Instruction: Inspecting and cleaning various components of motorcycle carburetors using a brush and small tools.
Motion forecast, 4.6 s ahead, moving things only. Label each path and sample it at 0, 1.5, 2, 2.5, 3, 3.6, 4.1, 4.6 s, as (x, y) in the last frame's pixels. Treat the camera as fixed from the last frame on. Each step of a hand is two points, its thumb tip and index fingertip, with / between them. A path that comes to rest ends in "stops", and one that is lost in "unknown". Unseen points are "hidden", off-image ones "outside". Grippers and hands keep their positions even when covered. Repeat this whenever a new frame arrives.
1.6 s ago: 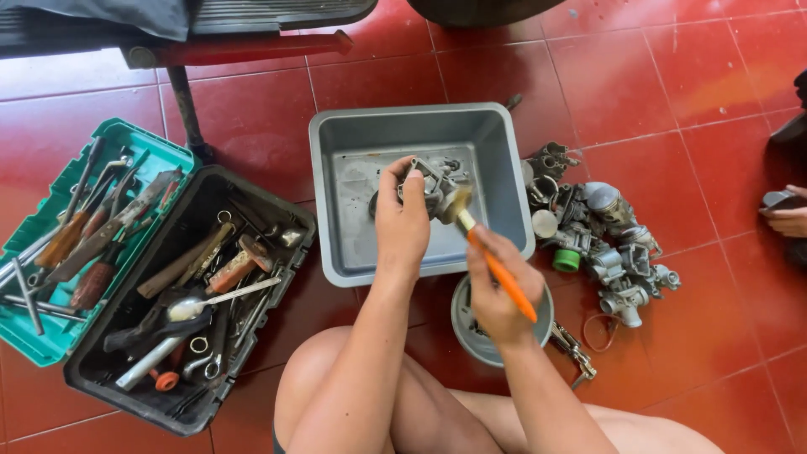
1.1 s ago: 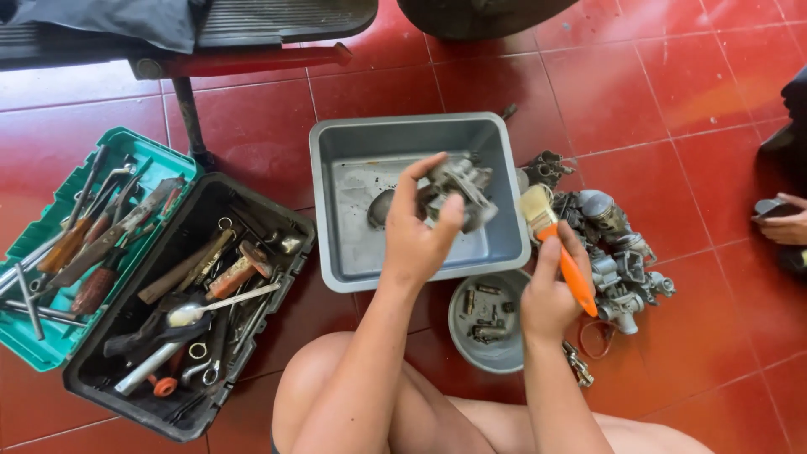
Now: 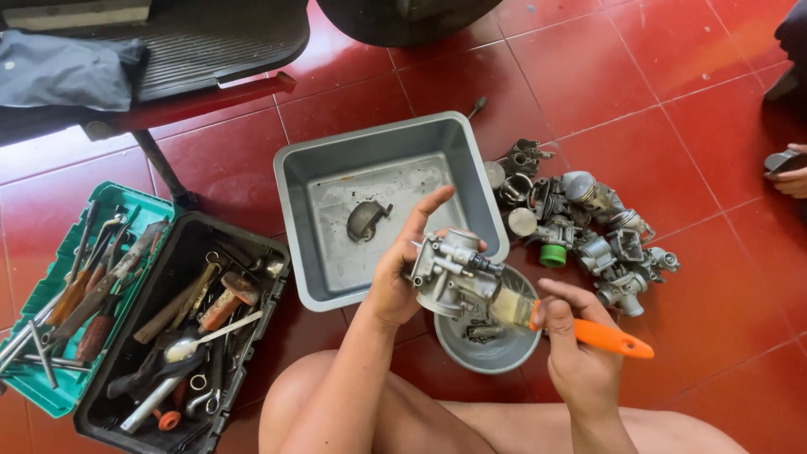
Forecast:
orange-handled brush: (567, 327) (514, 349) (498, 351) (488, 351) (499, 357) (567, 319) (524, 328) (524, 343)
metal carburetor body: (454, 272) (441, 155) (429, 150) (423, 163) stops
dark round pump housing with spring: (366, 219) (366, 219) (366, 219) (366, 219) (355, 222) (490, 282) (506, 276) (517, 285)
left hand: (420, 255)/(448, 188) (420, 165)/(408, 140) (422, 172)/(401, 145) (417, 165)/(385, 139) (343, 236)/(338, 207) (439, 242)/(477, 239) (467, 263)/(483, 250) (458, 256)/(490, 253)
right hand: (554, 306)/(544, 289) (492, 330)/(479, 325) (473, 337)/(463, 329) (466, 338)/(458, 332) (480, 347)/(470, 335) (560, 296)/(543, 287) (476, 312)/(507, 281) (470, 312)/(517, 279)

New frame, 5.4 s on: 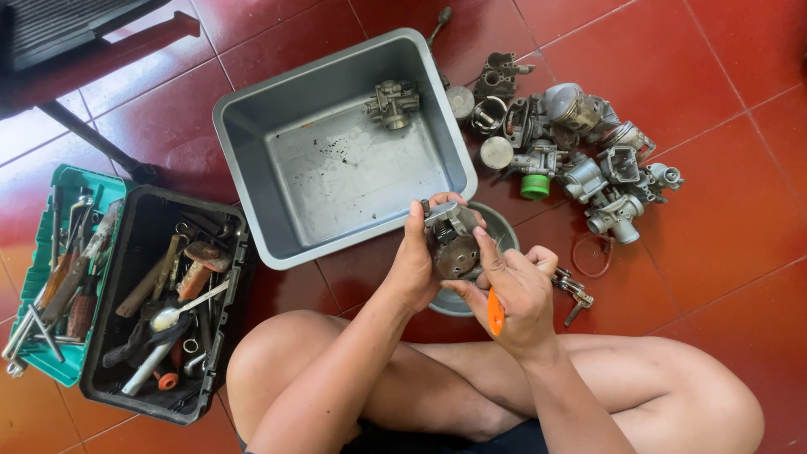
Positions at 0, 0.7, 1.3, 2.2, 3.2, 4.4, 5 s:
orange-handled brush: (496, 309) (503, 277) (503, 286) (499, 289) (499, 277) (486, 282) (470, 262)
dark round pump housing with spring: (454, 242) (453, 229) (461, 230) (453, 237) (451, 233) (296, 154) (301, 125)
left hand: (407, 200)/(460, 202) (424, 197)/(444, 192) (427, 209)/(450, 195) (398, 225)/(444, 202) (405, 198)/(440, 195) (296, 159)/(288, 143) (314, 137)/(294, 103)
right hand: (448, 273)/(475, 227) (451, 270)/(480, 215) (439, 264)/(481, 223) (434, 269)/(481, 239) (435, 276)/(480, 235) (459, 265)/(455, 261) (452, 259)/(449, 242)

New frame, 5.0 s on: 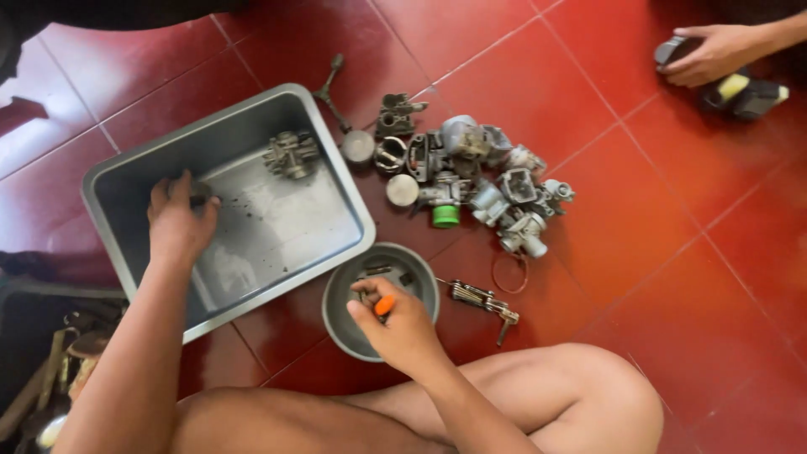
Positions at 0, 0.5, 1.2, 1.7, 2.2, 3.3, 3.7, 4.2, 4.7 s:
orange-handled brush: (382, 306) (377, 286) stops
dark round pump housing with spring: (197, 194) (166, 194) stops
dark round pump housing with spring: (425, 154) (425, 154) (425, 154) (425, 154) (425, 154) (416, 158) (369, 243) (330, 250) (332, 260)
worn metal piston: (526, 163) (526, 163) (511, 139) (509, 156) stops
left hand: (212, 204)/(185, 174) (351, 262)/(347, 236) (352, 259)/(348, 228) (366, 246)/(365, 226) (371, 229)/(377, 211) (375, 227)/(361, 198) (349, 196)/(384, 206) (297, 197)/(350, 207) (291, 217)/(331, 218)
right hand: (356, 310)/(353, 292) (379, 276)/(401, 246) (501, 157)/(523, 125) (532, 183)/(544, 151) (523, 175)/(529, 145) (411, 168)/(416, 141) (381, 248)/(394, 182) (316, 310)/(341, 238) (322, 296)/(342, 242)

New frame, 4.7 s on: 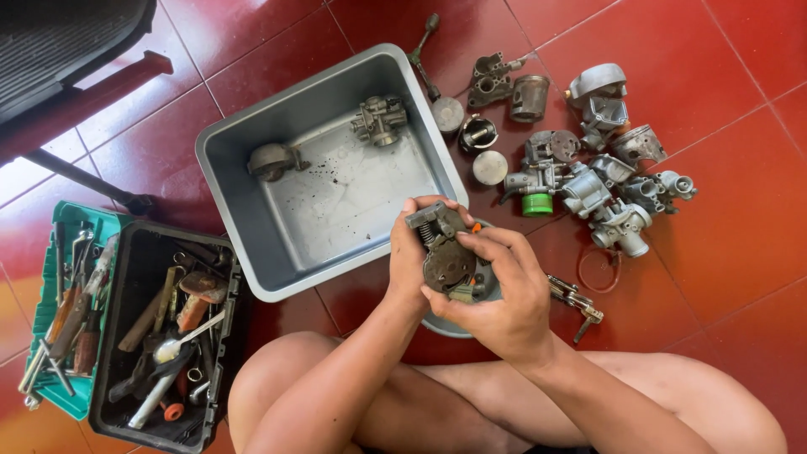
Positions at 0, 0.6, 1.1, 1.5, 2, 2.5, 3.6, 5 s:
dark round pump housing with spring: (445, 252) (415, 243) (422, 238) (440, 252) (438, 252) (439, 243) (446, 248) (442, 258)
left hand: (408, 203)/(448, 207) (395, 190)/(437, 203) (383, 194)/(424, 193) (388, 210)/(440, 208) (398, 196)/(455, 206) (400, 190)/(443, 194) (412, 193)/(454, 199) (369, 236)/(441, 218)
right hand: (434, 290)/(467, 238) (419, 317)/(453, 243) (421, 317)/(464, 238) (417, 286)/(465, 239) (423, 289)/(453, 239) (429, 285)/(475, 212) (432, 295)/(468, 234) (416, 302)/(474, 266)

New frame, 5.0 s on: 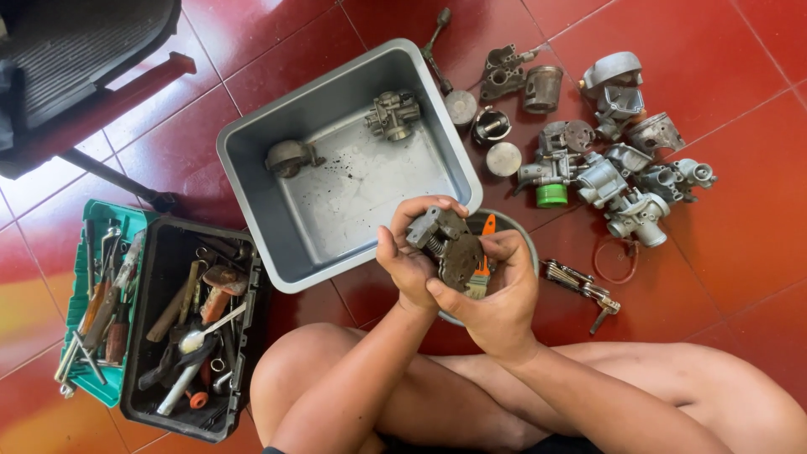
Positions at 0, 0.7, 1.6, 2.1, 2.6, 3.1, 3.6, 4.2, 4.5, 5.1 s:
orange-handled brush: (484, 259) (484, 259) (484, 259) (484, 259) (504, 273) (513, 242) (506, 253) stops
dark round pump housing with spring: (449, 247) (444, 240) (477, 237) (457, 207) (444, 209) (469, 240) (481, 247) stops
left hand: (376, 227)/(446, 207) (409, 193)/(459, 192) (457, 191)/(472, 191) (466, 220)/(459, 189) (462, 214)/(445, 187) (488, 249)/(476, 216) (491, 258)/(484, 226) stops
right hand: (423, 291)/(481, 255) (445, 293)/(445, 232) (485, 279)/(495, 238) (489, 265)/(494, 248) (513, 268)/(511, 271) (495, 251)/(489, 244) (522, 261)/(517, 263) (500, 288)/(505, 269) (517, 278)/(517, 262) (513, 255)/(520, 254)

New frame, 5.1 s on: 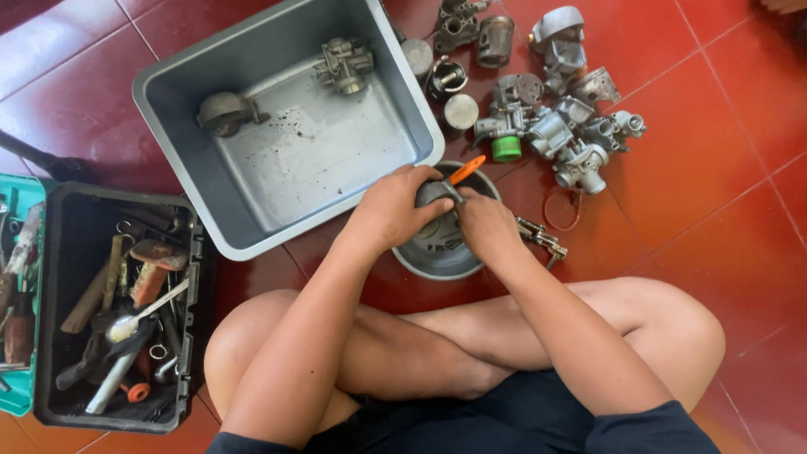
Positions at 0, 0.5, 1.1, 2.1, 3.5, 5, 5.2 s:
dark round pump housing with spring: (438, 198) (440, 197) (457, 181) (433, 163) (429, 235) (458, 216) (457, 213)
small metal shaft: hidden hidden hidden hidden (524, 180) (490, 219) (489, 216)
left hand: (447, 205)/(438, 180) (447, 202)/(438, 177) (467, 193)/(473, 143) (446, 169)/(439, 132) (432, 200)/(471, 205) (470, 237)/(467, 191) (472, 234)/(463, 193)
right hand: (458, 210)/(463, 210) (455, 248)/(461, 241) (462, 227)/(464, 224) (462, 236)/(453, 235) (524, 193)/(531, 164) (497, 244)/(512, 224) (495, 239)/(512, 224)

